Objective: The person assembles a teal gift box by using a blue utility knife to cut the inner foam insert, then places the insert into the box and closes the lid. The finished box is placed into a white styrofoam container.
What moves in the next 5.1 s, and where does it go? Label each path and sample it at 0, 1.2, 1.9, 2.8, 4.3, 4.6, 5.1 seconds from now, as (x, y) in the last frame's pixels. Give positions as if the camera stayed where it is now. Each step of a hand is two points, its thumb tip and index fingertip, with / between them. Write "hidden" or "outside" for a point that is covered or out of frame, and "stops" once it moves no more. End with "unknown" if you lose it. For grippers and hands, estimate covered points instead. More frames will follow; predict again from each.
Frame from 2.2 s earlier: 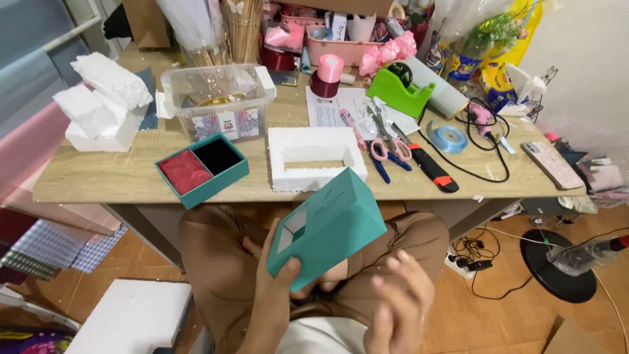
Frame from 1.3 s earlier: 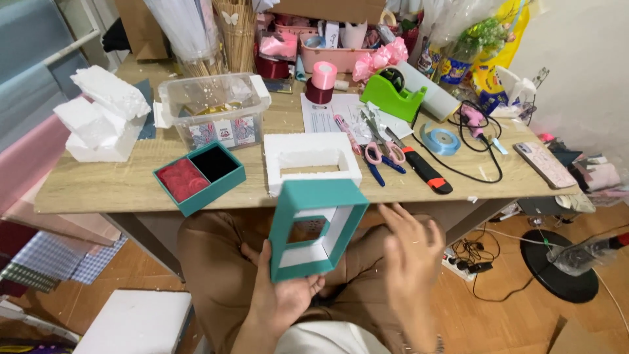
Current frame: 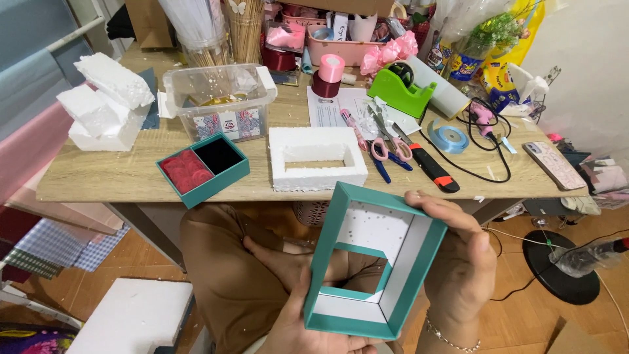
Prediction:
teal box sleeve with window: (370, 262) (369, 263) (344, 263) (357, 260) (285, 249) (290, 250) (302, 256)
blue-handled flush cutters: (384, 159) (384, 159) (384, 159) (384, 159) (384, 159) (401, 169) (328, 268)
left hand: (305, 258)/(390, 272) (296, 266)/(388, 270) (318, 288)/(299, 236) (313, 325)/(298, 263) (238, 264)/(240, 220) (242, 271)/(244, 224) (265, 288)/(251, 234)
right hand: (483, 235)/(428, 211) (420, 284)/(450, 200) (424, 313)/(421, 270) (321, 293)/(321, 248) (378, 170)/(405, 160) (398, 175)/(414, 185) (328, 305)/(354, 250)

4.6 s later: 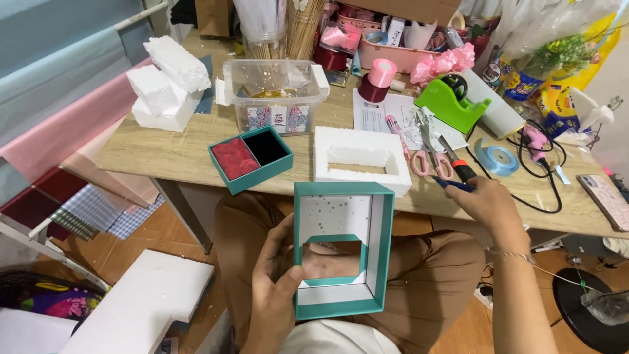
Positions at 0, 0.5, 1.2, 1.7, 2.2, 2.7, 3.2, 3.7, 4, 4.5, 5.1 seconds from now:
teal box sleeve with window: (342, 250) (352, 257) (351, 254) (359, 255) (367, 260) (370, 261) stops
blue-handled flush cutters: (452, 184) (390, 275) (378, 287) (374, 274) (370, 280) (376, 281) (376, 285) (384, 281) (383, 284) (377, 286) (377, 284)
left hand: (298, 263)/(296, 217) (319, 283)/(301, 228) (327, 302)/(300, 238) (323, 297)/(305, 236) (327, 299)/(312, 237) (333, 299)/(316, 239) stops
right hand: (447, 190)/(461, 202) (377, 311)/(410, 260) (410, 335)/(374, 282) (409, 275)/(347, 257) (406, 281)/(344, 264) (414, 283)/(358, 264) (411, 283)/(356, 263) (418, 283)/(362, 263) (419, 284)/(361, 263) stops

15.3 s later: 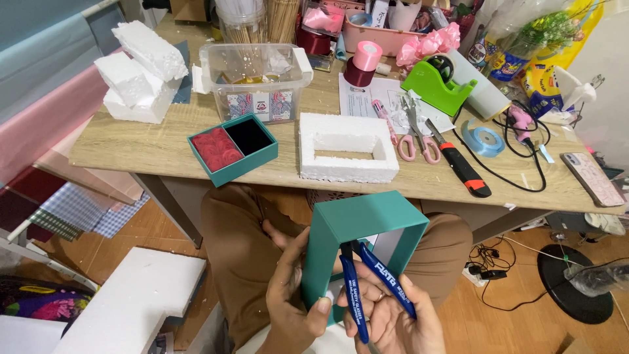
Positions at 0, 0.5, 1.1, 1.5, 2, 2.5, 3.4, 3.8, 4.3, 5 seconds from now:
teal box sleeve with window: (361, 250) (356, 248) (358, 248) (356, 247) (354, 247) (353, 246) (333, 238) (333, 236) (334, 236) (340, 237)
blue-handled flush cutters: (367, 279) (362, 276) (364, 279) (371, 276) (366, 279) (365, 277) (369, 288) (401, 296) (477, 275) (451, 272)
left hand: (326, 294)/(307, 232) (323, 293)/(304, 231) (325, 295)/(305, 231) (323, 295)/(302, 232) (323, 294)/(300, 231) (320, 293)/(300, 230) (301, 262)/(283, 212) (305, 262)/(285, 213) (298, 248)/(289, 207) (303, 245)/(298, 206)
right hand: (403, 275)/(350, 262) (399, 272)/(347, 258) (400, 274)/(349, 261) (407, 274)/(356, 260) (403, 273)/(350, 267) (402, 274)/(349, 264) (399, 274)/(353, 267) (429, 315)/(390, 302) (514, 278)/(443, 272) (451, 264)/(447, 255)

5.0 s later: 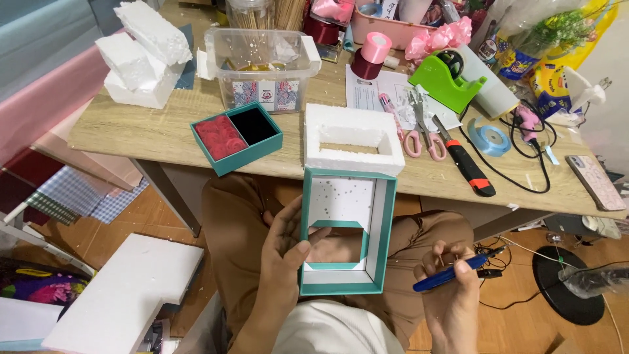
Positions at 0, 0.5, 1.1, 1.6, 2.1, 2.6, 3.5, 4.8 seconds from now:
blue-handled flush cutters: (456, 270) (448, 266) (455, 270) (417, 291) (350, 261) (350, 264) (339, 263) (335, 265)
left hand: (308, 238)/(303, 199) (305, 239)/(299, 198) (305, 240)/(297, 198) (312, 246)/(295, 200) (321, 254)/(306, 204) (326, 261)/(311, 207) (325, 272)/(305, 215) (323, 278)/(302, 220)
right hand: (457, 263)/(453, 253) (467, 250)/(425, 253) (473, 252)/(454, 252) (397, 292)/(438, 267) (340, 273)/(351, 233) (338, 269)/(348, 244) (332, 262)/(340, 235) (330, 266)/(336, 238)

